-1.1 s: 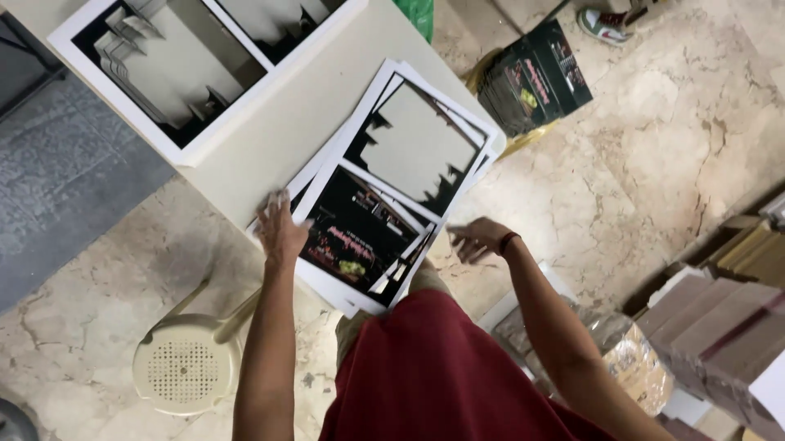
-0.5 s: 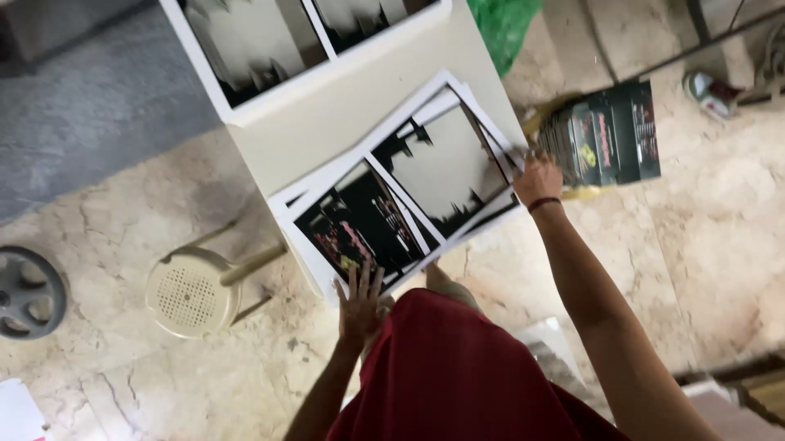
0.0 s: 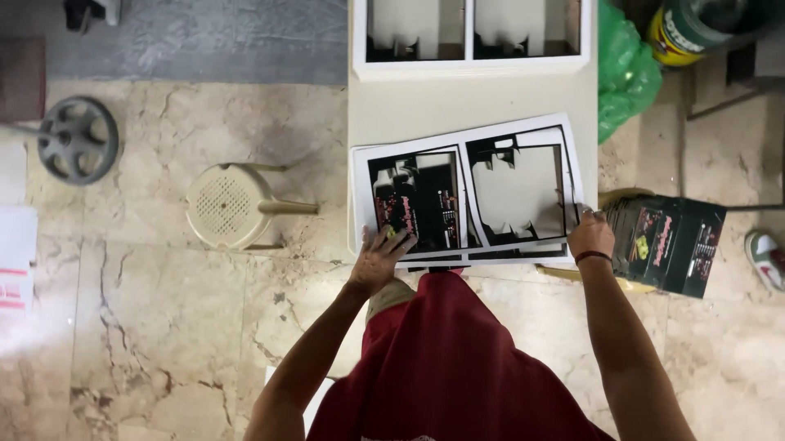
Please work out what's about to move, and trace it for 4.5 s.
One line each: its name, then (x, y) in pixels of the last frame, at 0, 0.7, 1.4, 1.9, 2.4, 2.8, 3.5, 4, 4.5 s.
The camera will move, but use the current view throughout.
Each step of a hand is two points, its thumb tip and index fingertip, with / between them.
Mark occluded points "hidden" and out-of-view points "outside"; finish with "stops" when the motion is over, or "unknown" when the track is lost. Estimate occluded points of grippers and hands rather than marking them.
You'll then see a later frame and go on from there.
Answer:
stack of white-bordered die-cut sheet frames: (465, 196) (453, 200) (459, 206) (452, 211) (457, 127) outside outside stops
bunch of black printed box blanks: (415, 206) (411, 216) (414, 220) (415, 224) (415, 224) (415, 224) (415, 224) (415, 224) (435, 228)
left hand: (392, 257)/(418, 238) (378, 265)/(395, 244) (370, 232)/(342, 217) (361, 235)/(347, 221) (343, 150)/(324, 136) outside (369, 75)/(389, 37) (389, 202)/(351, 186) (410, 224)/(407, 206)
right hand: (578, 225)/(585, 218) (557, 244)/(568, 231) (561, 252)/(572, 243) (552, 235)/(568, 238) (591, 169)/(609, 167) (613, 2)/outside (559, 70)/(557, 60) (479, 203)/(495, 180) (485, 234)/(487, 225)

